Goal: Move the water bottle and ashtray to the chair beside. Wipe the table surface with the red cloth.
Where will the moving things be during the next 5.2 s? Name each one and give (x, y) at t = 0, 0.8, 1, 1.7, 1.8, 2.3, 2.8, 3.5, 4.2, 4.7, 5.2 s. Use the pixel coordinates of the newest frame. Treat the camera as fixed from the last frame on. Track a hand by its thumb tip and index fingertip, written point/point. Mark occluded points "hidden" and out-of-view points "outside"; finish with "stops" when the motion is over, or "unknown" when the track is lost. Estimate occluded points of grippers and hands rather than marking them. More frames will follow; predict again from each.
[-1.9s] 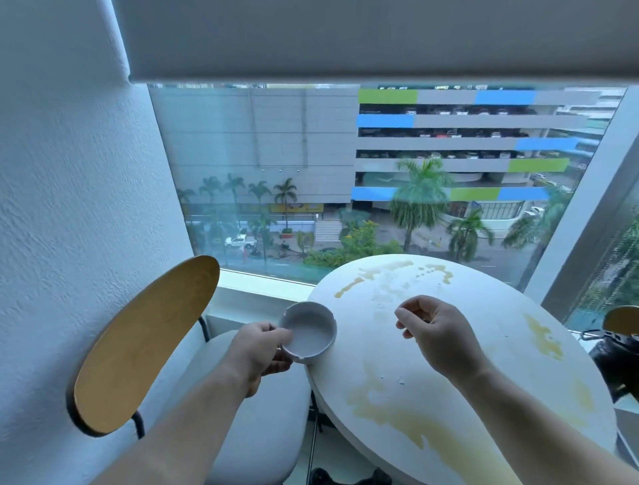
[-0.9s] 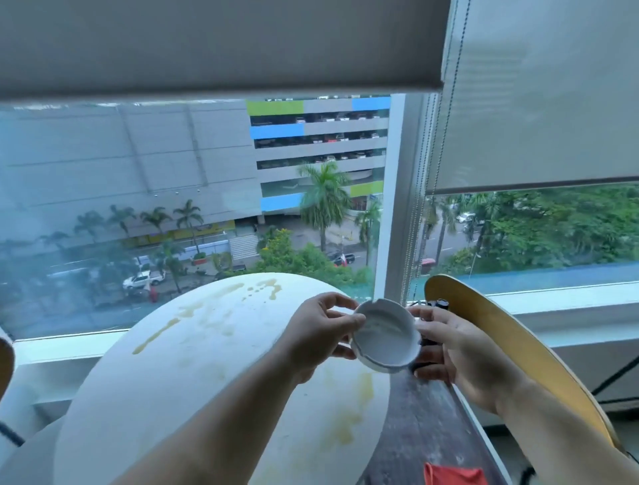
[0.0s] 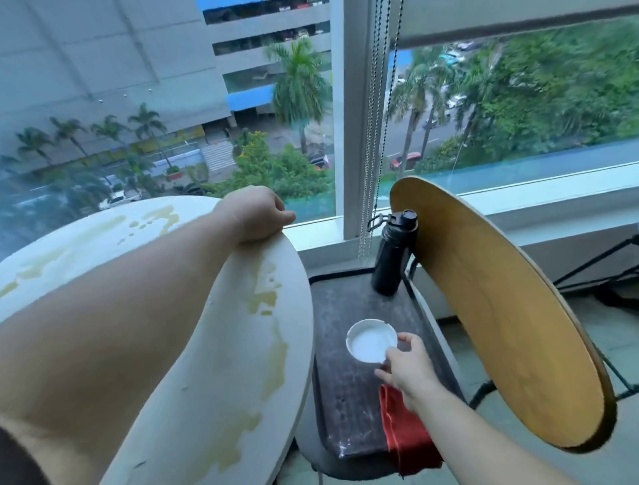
white round ashtray: (371, 341) (360, 347) (357, 324) (349, 288) (348, 288) (349, 286) (354, 290) stops
red cloth: (406, 432) (406, 432) (406, 432) (406, 432) (406, 432) (406, 432) (406, 432) (406, 432) (418, 425) (418, 437) outside
left hand: (294, 214)/(271, 230) (285, 212)/(268, 227) (285, 212)/(264, 226) (284, 210)/(264, 223) (283, 210)/(264, 223) (282, 210)/(265, 223) (288, 206)/(284, 228) (430, 363)/(424, 373) (393, 432)/(388, 373) (391, 422)/(389, 421) outside
right hand: (391, 357)/(394, 336) (355, 365)/(370, 333) (352, 340)/(368, 314) (343, 302)/(356, 285) (343, 301)/(355, 284) (358, 291)/(358, 279) (405, 308)/(402, 316) (452, 419)/(447, 426) (442, 412)/(429, 374) (439, 414)/(436, 418) outside

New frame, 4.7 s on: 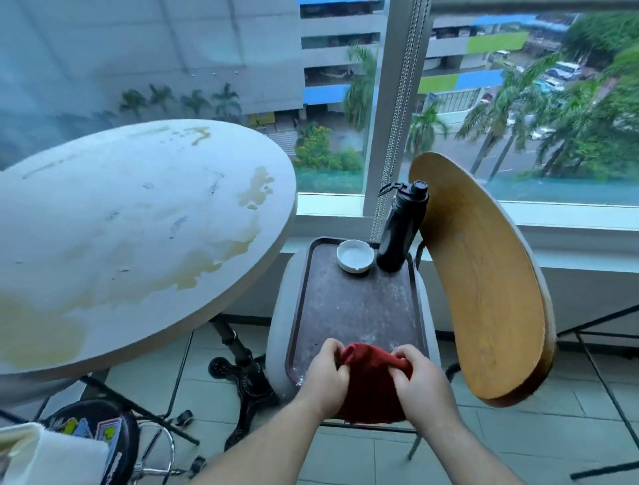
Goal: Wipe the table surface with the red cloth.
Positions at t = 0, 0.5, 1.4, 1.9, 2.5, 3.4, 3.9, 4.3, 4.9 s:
red cloth: (370, 383) (207, 425) outside outside outside outside outside outside outside
left hand: (350, 364)/(347, 361) (188, 392)/(192, 377) outside outside outside outside unknown
right hand: (394, 366)/(390, 366) (263, 382)/(240, 375) outside outside outside outside unknown

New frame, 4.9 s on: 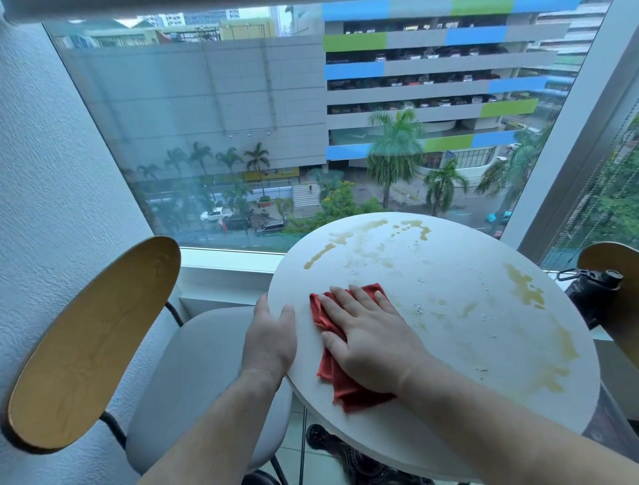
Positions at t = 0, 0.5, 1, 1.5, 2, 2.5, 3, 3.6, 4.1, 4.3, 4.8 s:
red cloth: (352, 345) (385, 365) (347, 330) (387, 326) (357, 364) (341, 317) (376, 326) (333, 314) (368, 298) (359, 319) (318, 292)
left hand: (284, 306)/(281, 296) (291, 273)/(274, 278) (284, 277)/(275, 283) (288, 280)/(276, 283) (287, 278)/(288, 284) (283, 277)/(281, 283) (286, 277)/(286, 282) (282, 274)/(283, 284) (278, 270)/(282, 284) (277, 270)/(285, 280) (278, 249)/(288, 266)
right hand: (323, 328)/(320, 286) (357, 365)/(339, 315) (322, 321)/(311, 281) (357, 319)/(356, 277) (319, 375)/(311, 317) (314, 307)/(311, 271) (359, 323)/(341, 285) (309, 309)/(298, 276) (338, 296)/(340, 261) (328, 320)/(325, 279) (291, 287)/(288, 255)

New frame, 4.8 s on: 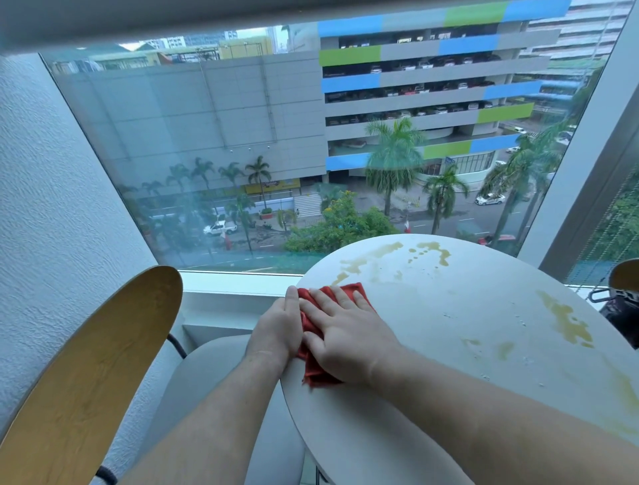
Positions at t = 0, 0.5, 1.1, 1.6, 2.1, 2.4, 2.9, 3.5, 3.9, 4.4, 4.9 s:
red cloth: (333, 332) (375, 316) (340, 326) (360, 297) (343, 332) (333, 304) (366, 292) (342, 297) (361, 271) (373, 297) (369, 267)
left hand: (287, 283)/(298, 298) (292, 287)/(287, 304) (297, 264)/(307, 289) (302, 272)/(296, 290) (305, 259)/(304, 290) (300, 261)/(308, 285) (298, 282)/(296, 301) (310, 265)/(320, 281) (307, 267)/(311, 279) (317, 261)/(309, 276) (317, 262)/(310, 280)
right hand: (304, 329)/(299, 290) (344, 315)/(348, 276) (312, 322)/(303, 288) (335, 291)/(335, 263) (313, 326)/(312, 289) (304, 299)/(297, 270) (340, 286)/(341, 259) (316, 292)/(312, 261) (334, 267)/(336, 244) (345, 296)/(345, 263) (343, 265)/(345, 240)

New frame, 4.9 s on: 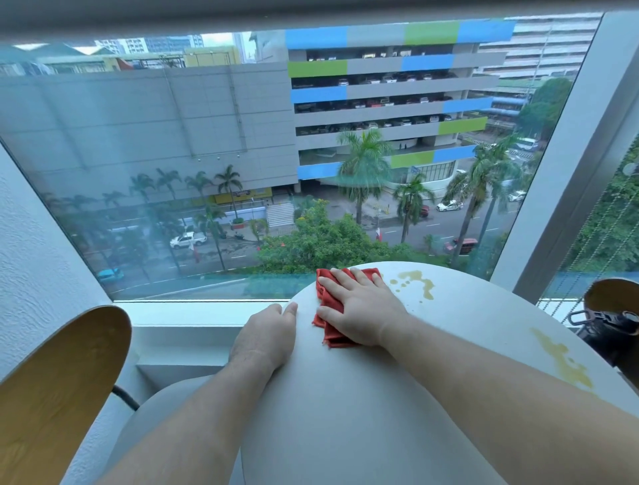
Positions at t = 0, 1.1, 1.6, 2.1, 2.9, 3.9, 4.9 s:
red cloth: (349, 305) (362, 292) (361, 348) (344, 372) (354, 453) (429, 457) (420, 422)
left hand: (290, 301)/(282, 319) (289, 301)/(284, 325) (288, 300)/(284, 316) (288, 300)/(282, 315) (288, 302)/(279, 313) (308, 322)/(293, 327) (486, 416)/(429, 348)
right hand: (319, 305)/(321, 273) (339, 285)/(341, 261) (332, 342)/(334, 301) (318, 369)/(316, 322) (326, 457)/(317, 386) (456, 398)/(436, 371) (470, 290)/(476, 280)

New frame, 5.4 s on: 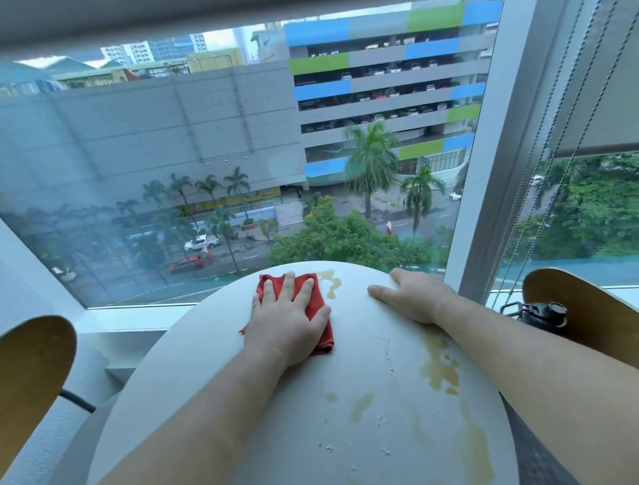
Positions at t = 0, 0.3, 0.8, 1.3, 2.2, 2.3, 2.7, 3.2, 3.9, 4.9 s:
red cloth: (290, 313) (299, 330) (279, 301) (315, 304) (339, 303) (335, 312) (331, 296) (372, 331) (390, 329) (410, 357)
left hand: (326, 305)/(310, 276) (333, 330)/(321, 291) (307, 292)/(300, 267) (342, 301)/(343, 273) (367, 301)/(367, 274) (362, 310)/(366, 282) (362, 291)/(360, 267) (399, 333)/(407, 301) (422, 330)/(429, 301) (440, 362)/(451, 330)
right hand: (369, 285)/(392, 287) (371, 283)/(392, 289) (390, 278)/(394, 290) (393, 276)/(389, 285) (423, 290)/(426, 314) (429, 290)/(429, 320) (449, 316)/(440, 343) (468, 332)/(461, 342) (470, 330)/(457, 356) (485, 350)/(468, 378)

